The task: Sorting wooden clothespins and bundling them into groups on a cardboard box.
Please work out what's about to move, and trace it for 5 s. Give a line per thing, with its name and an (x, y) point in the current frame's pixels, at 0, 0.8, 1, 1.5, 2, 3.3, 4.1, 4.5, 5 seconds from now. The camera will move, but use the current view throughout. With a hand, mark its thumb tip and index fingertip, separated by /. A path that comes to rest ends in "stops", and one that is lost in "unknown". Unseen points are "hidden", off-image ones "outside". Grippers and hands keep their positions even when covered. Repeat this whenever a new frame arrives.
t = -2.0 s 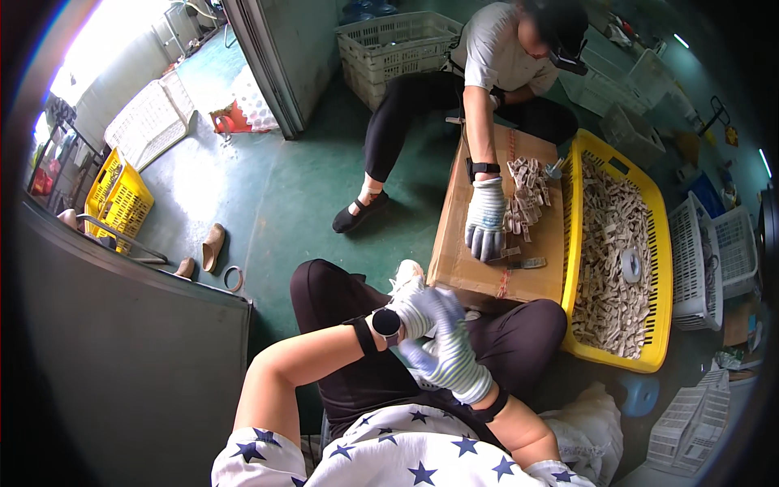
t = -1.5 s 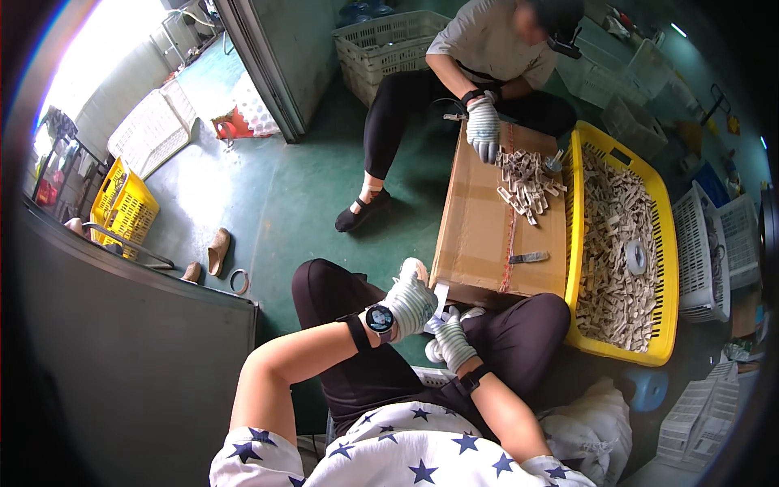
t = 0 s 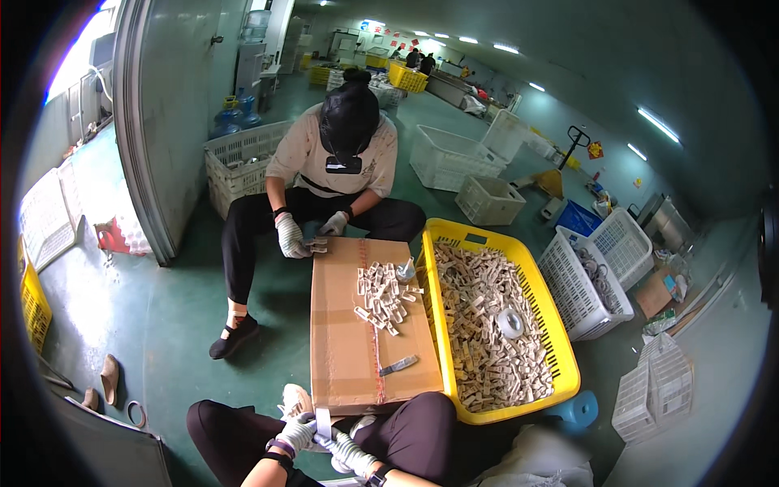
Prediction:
roll of clear tape: (323, 429) (323, 429) (323, 429) (324, 429) (324, 428) (306, 424) (314, 425) stops
left hand: (320, 422)/(322, 419) (323, 424)/(325, 420) (323, 426)/(325, 421) (325, 425)/(324, 420) (324, 424)/(325, 419) (303, 415)/(303, 410) (310, 424)/(313, 417) (305, 433)/(312, 430) (307, 424)/(318, 422)

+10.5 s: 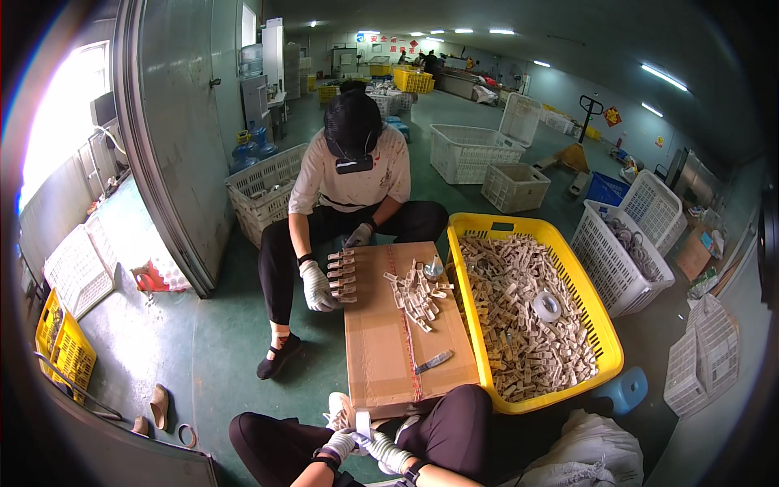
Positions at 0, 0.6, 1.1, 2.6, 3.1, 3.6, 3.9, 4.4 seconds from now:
left hand: (361, 435)/(366, 433) (360, 435)/(368, 434) (362, 434)/(368, 432) (361, 430)/(369, 427) (359, 428)/(368, 425) (360, 425)/(368, 421) stops

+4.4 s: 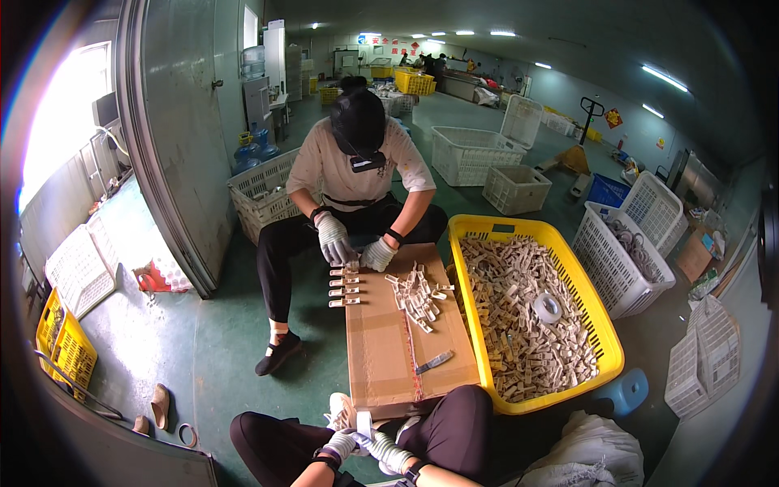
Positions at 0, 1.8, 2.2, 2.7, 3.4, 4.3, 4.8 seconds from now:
roll of clear tape: (364, 430) (378, 451) (383, 451) (383, 451) (379, 453) (374, 443) (378, 432)
flat metal cutting blade: (435, 362) (431, 364) (416, 386) (406, 407) (404, 406) (402, 406) (410, 405)
left hand: (357, 422)/(366, 417) (380, 429)/(383, 429) (385, 431)/(388, 430) (383, 431)/(387, 430) (379, 432)/(383, 431) (370, 424)/(374, 417) (372, 426)/(373, 407)

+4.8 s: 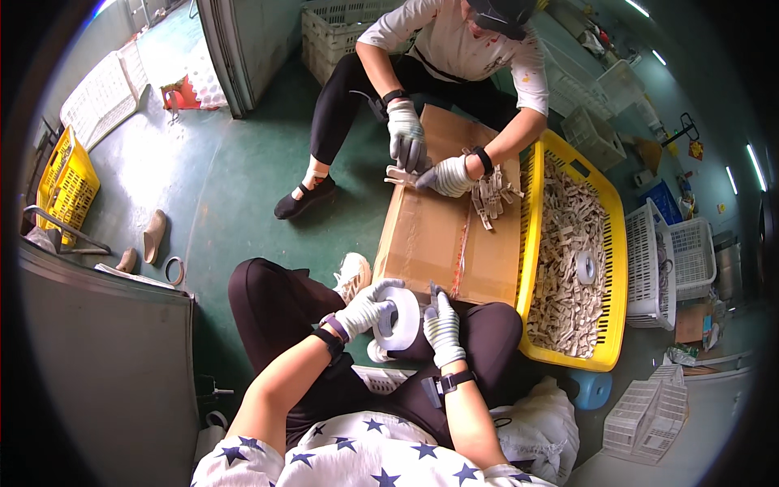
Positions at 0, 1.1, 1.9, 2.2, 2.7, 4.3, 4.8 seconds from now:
roll of clear tape: (397, 319) (387, 333) (379, 322) (405, 288) (431, 226) (390, 293) (383, 312)
flat metal cutting blade: (435, 298) hidden (462, 271) stops
left hand: (394, 310)/(402, 288) (394, 319)/(403, 308) (389, 307)/(394, 289) (401, 256)/(409, 239) (425, 188)/(414, 147) (399, 175)/(378, 160) (362, 291)/(353, 279)
right hand: (432, 311)/(436, 292) (408, 296)/(410, 293) (426, 293)/(426, 284) (406, 301)/(393, 287) (425, 250)/(416, 236) (381, 317)/(372, 307) (382, 312)/(375, 309)

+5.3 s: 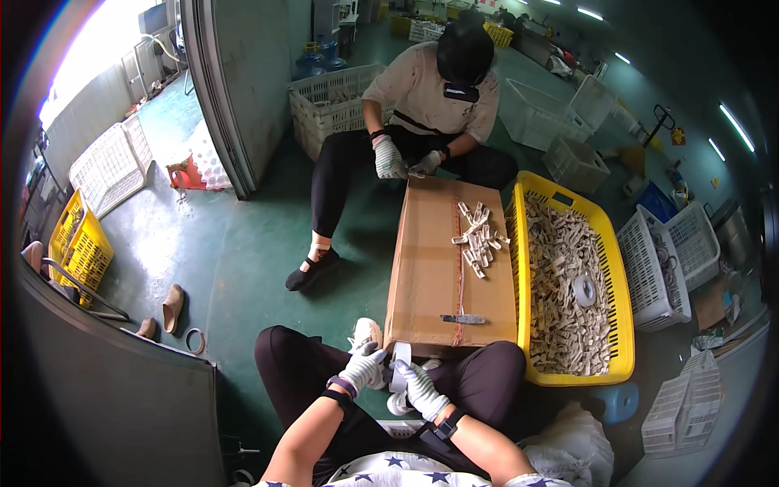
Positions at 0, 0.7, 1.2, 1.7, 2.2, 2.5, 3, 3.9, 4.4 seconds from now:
left hand: (384, 353)/(380, 343) (384, 360)/(382, 351) (383, 362)/(385, 358) stops

